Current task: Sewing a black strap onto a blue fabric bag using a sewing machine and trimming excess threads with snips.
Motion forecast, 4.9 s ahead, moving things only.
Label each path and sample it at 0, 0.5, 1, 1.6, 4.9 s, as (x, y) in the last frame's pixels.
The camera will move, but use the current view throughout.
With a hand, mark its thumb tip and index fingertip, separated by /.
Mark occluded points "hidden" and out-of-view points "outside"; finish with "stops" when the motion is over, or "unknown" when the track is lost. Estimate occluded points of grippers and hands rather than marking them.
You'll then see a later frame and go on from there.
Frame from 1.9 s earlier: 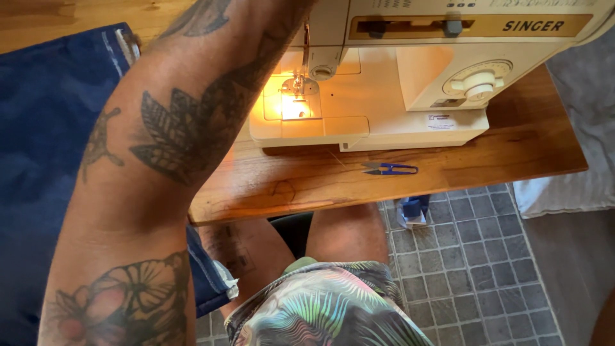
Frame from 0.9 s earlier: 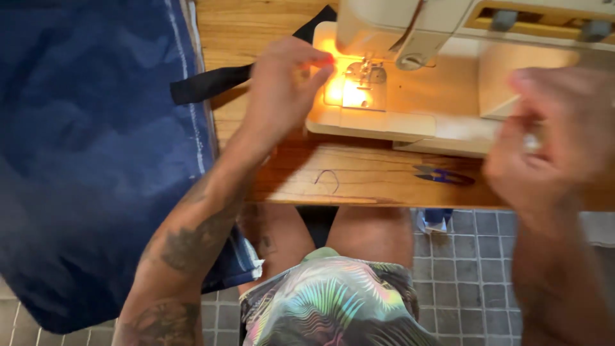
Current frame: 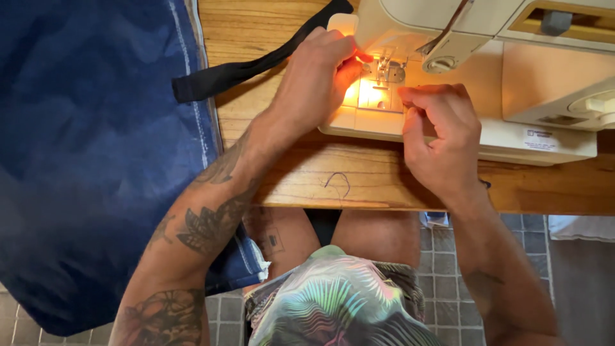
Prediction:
left hand: (358, 68)/(360, 63) (360, 60)/(339, 69) (365, 65)/(358, 61) (359, 55)/(351, 65) (341, 41)/(344, 41)
right hand: (419, 106)/(404, 95) (410, 91)/(408, 76) (399, 58)/(407, 58) (398, 62)/(406, 59) unknown

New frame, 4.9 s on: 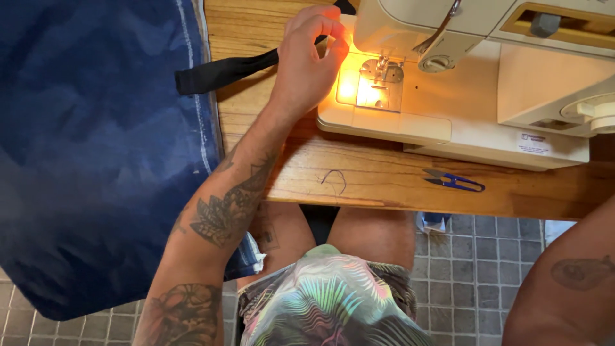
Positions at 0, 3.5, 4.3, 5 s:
left hand: (339, 41)/(342, 41) (341, 75)/(338, 73) (298, 35)/(293, 35) (353, 78)/(370, 77)

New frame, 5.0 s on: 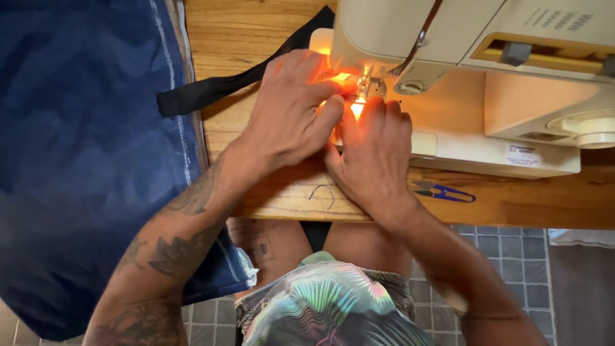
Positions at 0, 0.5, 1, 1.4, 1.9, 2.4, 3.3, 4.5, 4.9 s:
blue fabric bag: (88, 152) (88, 152) (88, 152) (88, 152) (91, 175) (72, 181) (81, 191) (108, 223) (148, 203)
black strap: (248, 77) (248, 77) (248, 77) (248, 77) (248, 77) (232, 67) (205, 119) (203, 101) (212, 56)
left hand: (333, 99)/(352, 95) (345, 107)/(326, 113) (335, 106)/(349, 70) (320, 75)/(326, 27) (136, 101)/(116, 57) outside (67, 175)/(29, 140) (168, 145)/(162, 137) (167, 93)/(181, 81)
right hand: (329, 130)/(347, 109) (329, 133)/(352, 129) (348, 158)/(360, 131) (351, 162)/(359, 141) (266, 193)/(261, 163) (174, 99)/(203, 99) (185, 138)/(186, 124) (194, 100)/(204, 123) (234, 160)/(238, 179)

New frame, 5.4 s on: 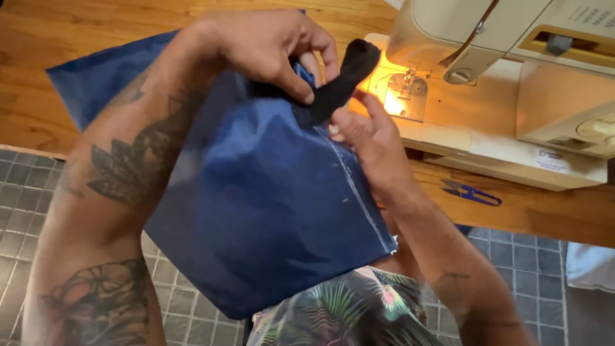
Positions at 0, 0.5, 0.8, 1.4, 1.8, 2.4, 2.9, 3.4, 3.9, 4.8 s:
blue fabric bag: (250, 159) (242, 142) (226, 149) (190, 119) (180, 128) (177, 129) (179, 161) (196, 144) (227, 148) (285, 143)
black strap: (348, 77) (367, 81) (355, 72) (359, 93) (363, 95) (355, 98) (339, 113) (383, 156) (402, 223) (451, 120)
left hand: (310, 104)/(329, 86) (134, 98)/(80, 105) (104, 144)/(102, 161) (56, 104)/(54, 118) (62, 126)/(59, 139) (62, 131)/(59, 142) (222, 99)/(240, 73) (305, 134)/(299, 113) (312, 162)/(324, 151) (394, 106)/(389, 93)
right hand: (338, 114)/(337, 99) (330, 105)/(333, 105) (329, 89)/(332, 84) (344, 113)/(333, 75) (344, 105)/(353, 105) (340, 109)/(342, 107) (320, 123)/(324, 111) (352, 162)/(371, 171) (366, 219)/(364, 203) (424, 160)/(428, 155)

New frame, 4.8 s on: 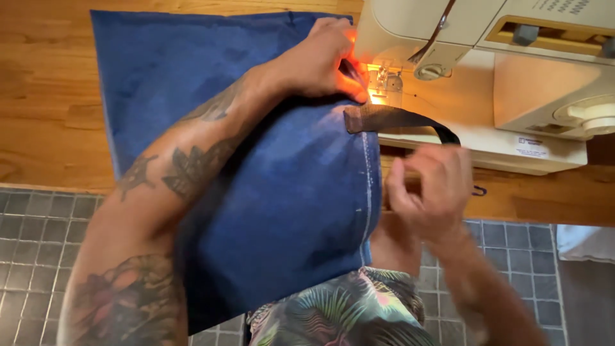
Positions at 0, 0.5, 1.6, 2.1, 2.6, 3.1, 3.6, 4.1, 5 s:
blue fabric bag: (255, 159) (257, 159) (251, 134) (253, 136) (272, 135) (261, 126) (260, 125) (256, 123) (259, 117)
black strap: (423, 120) (446, 133) (451, 103) (451, 109) (449, 103) (457, 102) (434, 93) (434, 93) (467, 107)
left hand: (368, 105)/(362, 92) (224, 45)/(161, 11) (170, 41)/(154, 62) (170, 39)/(145, 56) (204, 59)/(168, 27) (381, 113)/(373, 60) (380, 121)/(371, 68) (379, 121)/(371, 63) (375, 115)/(371, 67)
right hand: (401, 160)/(404, 155) (374, 142)/(361, 115) (371, 139)/(380, 100) (388, 128)/(388, 101) (390, 124)/(390, 95) (389, 127)/(395, 95) (439, 75)/(453, 65) (439, 83)/(444, 88) (386, 152)/(386, 106)

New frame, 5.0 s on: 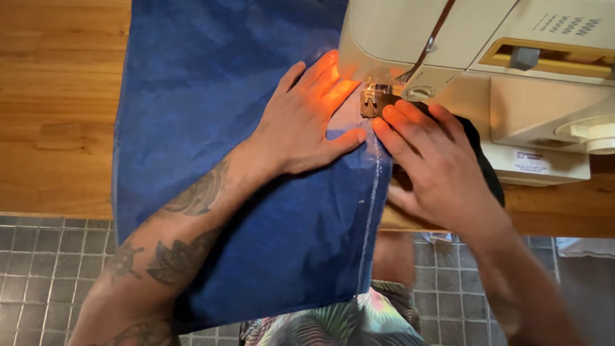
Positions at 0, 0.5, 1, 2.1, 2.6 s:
blue fabric bag: (240, 139) (240, 143) (239, 135) (236, 125) (236, 125)
black strap: (463, 125) (461, 126) (462, 120) (460, 106) (460, 107)
left hand: (364, 134)/(360, 81) (368, 129)/(362, 78) (368, 125)/(363, 66) (369, 109)/(365, 48) (373, 109)/(367, 45)
right hand: (377, 173)/(376, 125) (372, 158)/(372, 127) (364, 163)/(372, 123) (366, 174)/(370, 112) (394, 161)/(381, 125)

